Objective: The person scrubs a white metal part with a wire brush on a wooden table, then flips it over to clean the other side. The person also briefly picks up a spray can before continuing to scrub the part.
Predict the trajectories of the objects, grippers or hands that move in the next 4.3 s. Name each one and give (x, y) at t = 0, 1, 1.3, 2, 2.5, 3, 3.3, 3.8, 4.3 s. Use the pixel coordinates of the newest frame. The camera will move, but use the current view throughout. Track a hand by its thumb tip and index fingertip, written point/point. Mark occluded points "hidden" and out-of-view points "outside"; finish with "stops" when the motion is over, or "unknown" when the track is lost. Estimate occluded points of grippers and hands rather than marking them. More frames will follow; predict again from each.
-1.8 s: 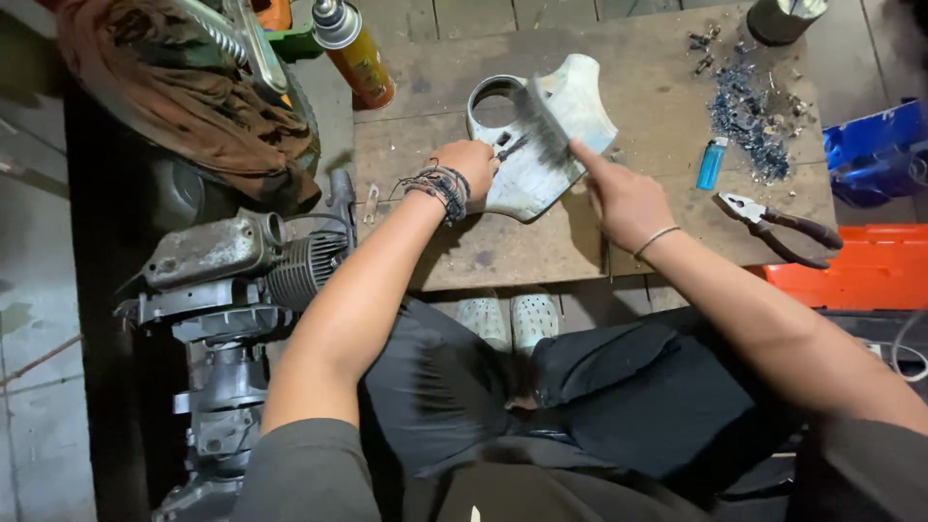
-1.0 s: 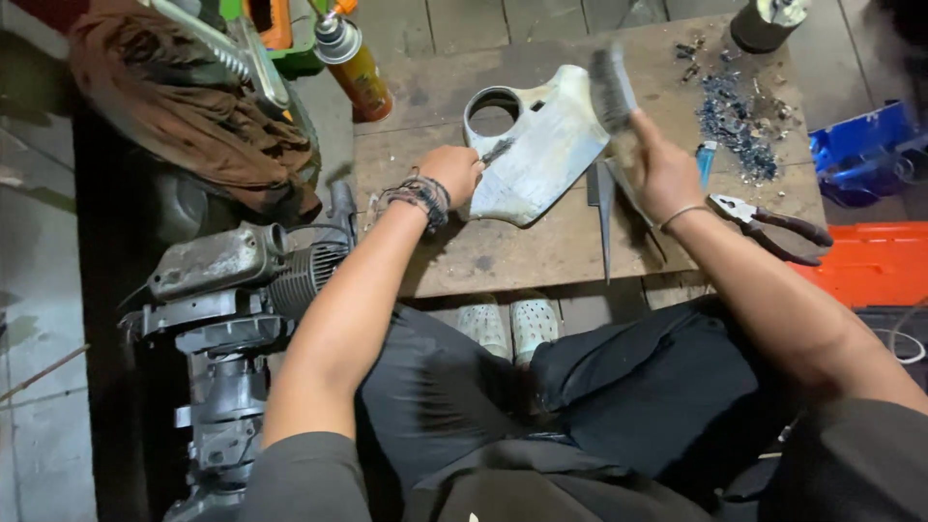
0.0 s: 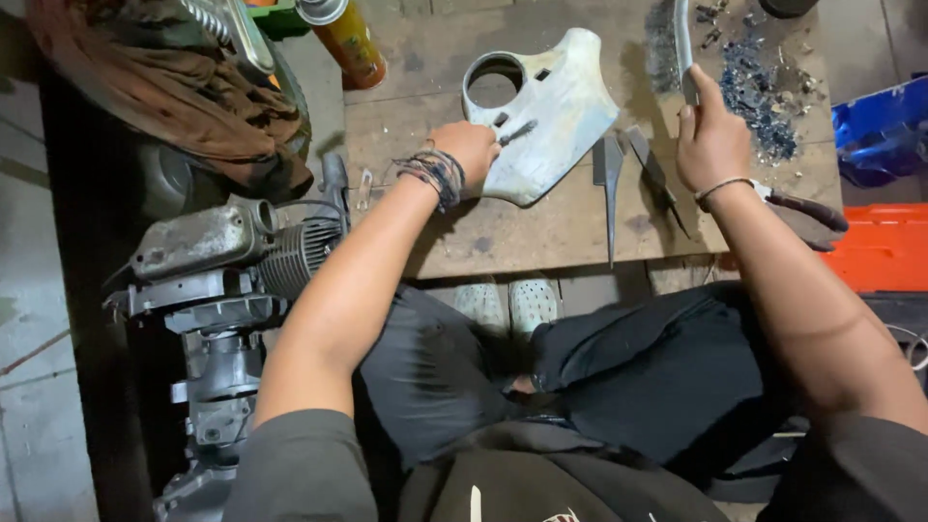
wire brush with red handle: (684, 70) (633, 90) (515, 200) (522, 206) (527, 215) (574, 135) (664, 139) (667, 200) (592, 175)
small dark scraper blade: (516, 133) (431, 88) (405, 88) (425, 89) (432, 94) (429, 102) (411, 126) (428, 157) (443, 161)
left hand: (497, 145)/(480, 159) (415, 106)/(413, 134) (390, 109)/(392, 133) (409, 106)/(406, 133) (416, 112)/(413, 136) (415, 120)/(409, 140) (398, 139)/(381, 164) (415, 163)/(396, 174) (438, 165)/(428, 176)
right hand: (690, 107)/(693, 68) (652, 120)/(653, 100) (549, 210)/(525, 181) (568, 222)/(556, 208) (568, 225)/(560, 213) (616, 154)/(605, 139) (695, 153)/(697, 151) (691, 196)/(693, 208) (618, 178)/(614, 186)

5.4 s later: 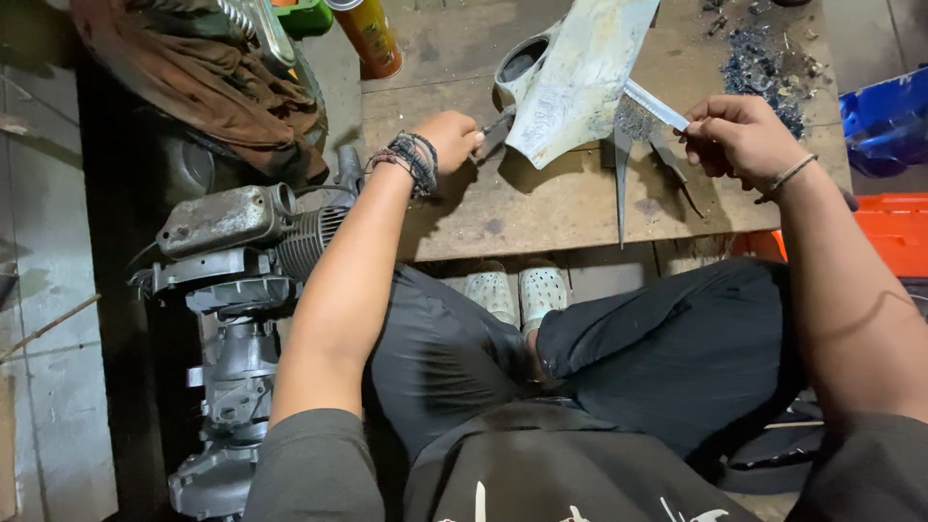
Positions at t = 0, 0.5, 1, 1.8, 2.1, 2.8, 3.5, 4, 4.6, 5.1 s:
white metal handlebar cover: (573, 75) (590, 76) (590, 87) (590, 77) (589, 77) (590, 77) (584, 95) (591, 85) (588, 92) (592, 93)
wire brush with red handle: (664, 113) (663, 120) (670, 131) (664, 133) (667, 132) (665, 134) (664, 132) (662, 131) (659, 133) (671, 127)
small dark scraper blade: (496, 125) (601, 90) (608, 79) (617, 116) (618, 117) (618, 121) (475, 147) (456, 136) stops
left hand: (480, 135)/(472, 153) (581, 108)/(589, 83) (580, 107)/(571, 128) (589, 137)/(577, 152) (591, 137)/(578, 151) (590, 139)/(577, 157) (449, 162)/(440, 159) (587, 106)/(556, 58) (570, 92)/(533, 50) (558, 210)/(573, 74)
right hand: (693, 129)/(689, 138) (694, 135)/(687, 145) (695, 139)/(689, 152) (690, 140)/(684, 153) (690, 141)/(685, 153) (691, 141)/(684, 154) (689, 141)/(682, 150) (691, 143)/(677, 145) (689, 148)/(675, 150) (698, 137)/(688, 147)

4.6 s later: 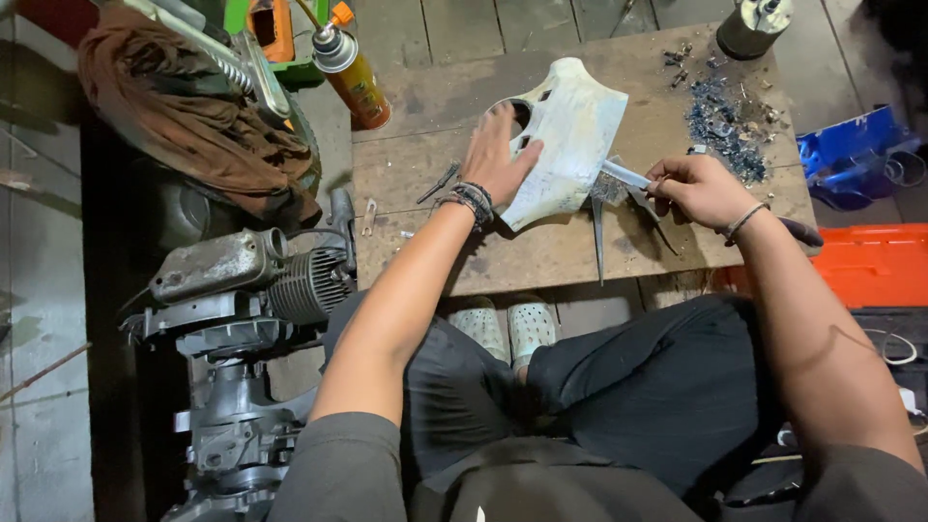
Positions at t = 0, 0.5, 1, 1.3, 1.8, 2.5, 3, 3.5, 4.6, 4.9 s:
white metal handlebar cover: (563, 141) (565, 142) (570, 153) (555, 100) (501, 94) (493, 67) (486, 60) (539, 72) (565, 97) (563, 83)
wire brush with red handle: (629, 177) (639, 173) (660, 170) (674, 142) (700, 110) (719, 96) (706, 94) (619, 92) (673, 49) (680, 21)
left hand: (545, 142)/(510, 104) (539, 250)/(546, 126) (545, 239)/(551, 119) (537, 159)/(513, 65) (425, 81)/(438, 49) (472, 81)/(445, 27) (475, 83)/(440, 34) (535, 128)/(492, 47) (558, 162)/(519, 62) (556, 142)/(509, 53)
right hand: (658, 191)/(646, 192) (665, 181)/(656, 190) (683, 179)/(677, 190) (706, 165)/(699, 167) (714, 132)/(711, 134) (727, 124)/(731, 122) (716, 123)/(718, 119) (644, 131)/(641, 135) (662, 105)/(672, 96) (670, 78)/(683, 77)

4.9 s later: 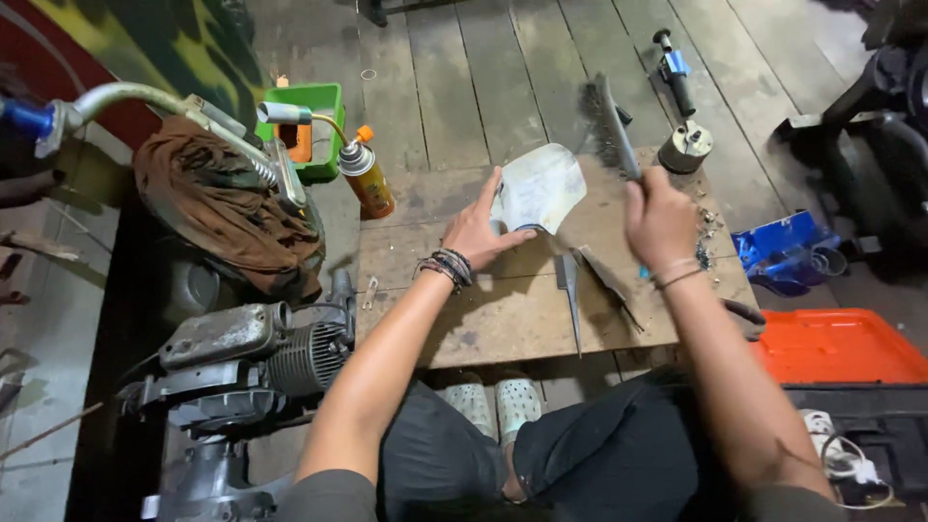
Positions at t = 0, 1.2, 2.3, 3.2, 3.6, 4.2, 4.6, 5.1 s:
white metal handlebar cover: (539, 190) (529, 176) (530, 177) (537, 190) (532, 200) (538, 210) (538, 223) (524, 229)
wire brush with red handle: (625, 149) (620, 151) (622, 153) (624, 165) (602, 193) (629, 182) (619, 191) (569, 224)
left hand: (536, 234)/(497, 167) (521, 221)/(491, 171) (522, 224)/(492, 173) (533, 234)/(504, 175) (532, 245)/(507, 182) (536, 268)/(519, 196) (535, 292)/(529, 204) (508, 310)/(519, 231)
right hand: (622, 189)/(632, 188) (631, 189)/(646, 193) (635, 189)/(645, 183) (634, 201)/(649, 221) (622, 223)/(633, 242) (640, 212)/(654, 224) (625, 215)/(625, 221) (587, 244)/(590, 240)

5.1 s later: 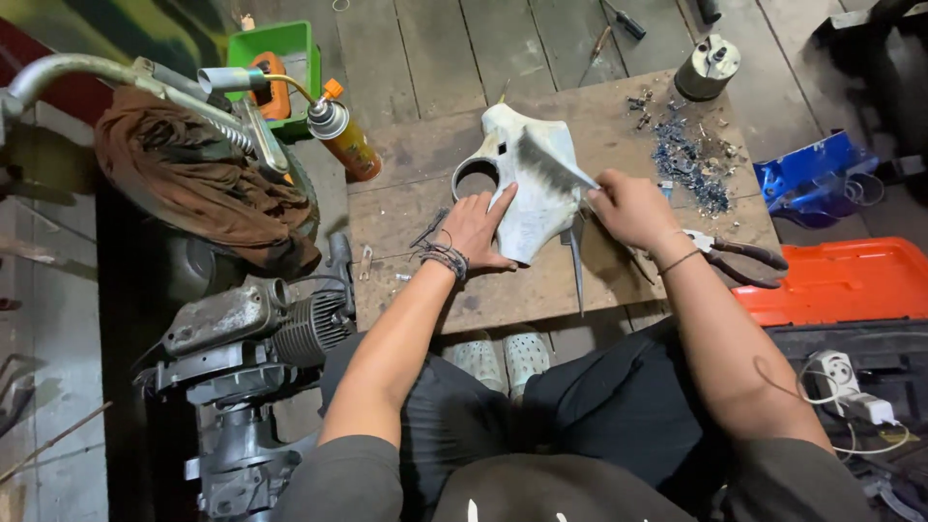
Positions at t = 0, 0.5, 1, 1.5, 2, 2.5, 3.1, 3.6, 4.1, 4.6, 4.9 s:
wire brush with red handle: (571, 171) (535, 144) (420, 137) (424, 125) (417, 134) (413, 141) (433, 129) (496, 121) (580, 143) (620, 135) (612, 144)
orange spray can with torch head: (345, 141) (345, 141) (343, 130) (296, 137) (330, 191) (344, 215) (345, 220) (335, 213) stops
left hand: (511, 268)/(516, 184) (461, 160)/(439, 156) (369, 143)/(307, 145) (321, 124)/(285, 136) (352, 196)/(315, 193) (361, 220)/(338, 217) (356, 224)/(333, 217) (355, 234)/(347, 235) (494, 221)/(477, 188) (514, 242)/(496, 187) (534, 234)/(495, 172)
right hand: (592, 194)/(596, 188) (554, 183)/(554, 157) (426, 168)/(430, 148) (435, 158)/(435, 136) (428, 166)/(430, 145) (424, 173)/(426, 152) (446, 170)/(448, 143) (511, 164)/(513, 135) (599, 182)/(595, 145) (623, 182)/(616, 151) (624, 186)/(619, 160)

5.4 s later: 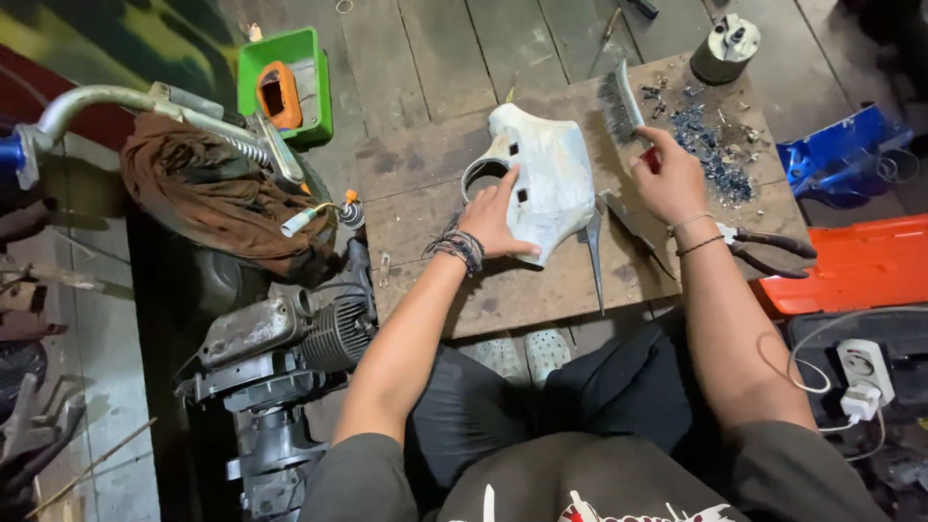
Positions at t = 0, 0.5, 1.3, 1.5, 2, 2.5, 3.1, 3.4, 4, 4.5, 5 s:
white metal handlebar cover: (536, 180) (552, 177) (501, 131) (482, 127) (463, 119) (478, 139) (474, 137) (487, 140) (485, 139) (490, 143) (489, 146)
wire brush with red handle: (631, 116) (632, 108) (608, 106) (582, 110) (583, 96) (563, 106) (535, 131) (600, 111) (619, 128) (612, 123) (572, 145)
left hand: (540, 253)/(515, 166) (551, 264)/(539, 167) (509, 189)/(447, 109) (484, 181)/(423, 118) (463, 171)/(408, 118) (482, 195)/(433, 127) (476, 186)/(426, 130) (487, 197)/(436, 133) (488, 192)/(433, 130) (496, 194)/(443, 130) (499, 201)/(447, 132)
right hand: (630, 164)/(635, 131) (634, 160)/(636, 124) (618, 166)/(616, 119) (593, 168)/(588, 127) (595, 162)/(592, 121) (579, 164)/(574, 128) (578, 188)/(562, 156) (614, 171)/(615, 124) (628, 164)/(623, 159) (617, 147)/(616, 146) (584, 202)/(581, 154)

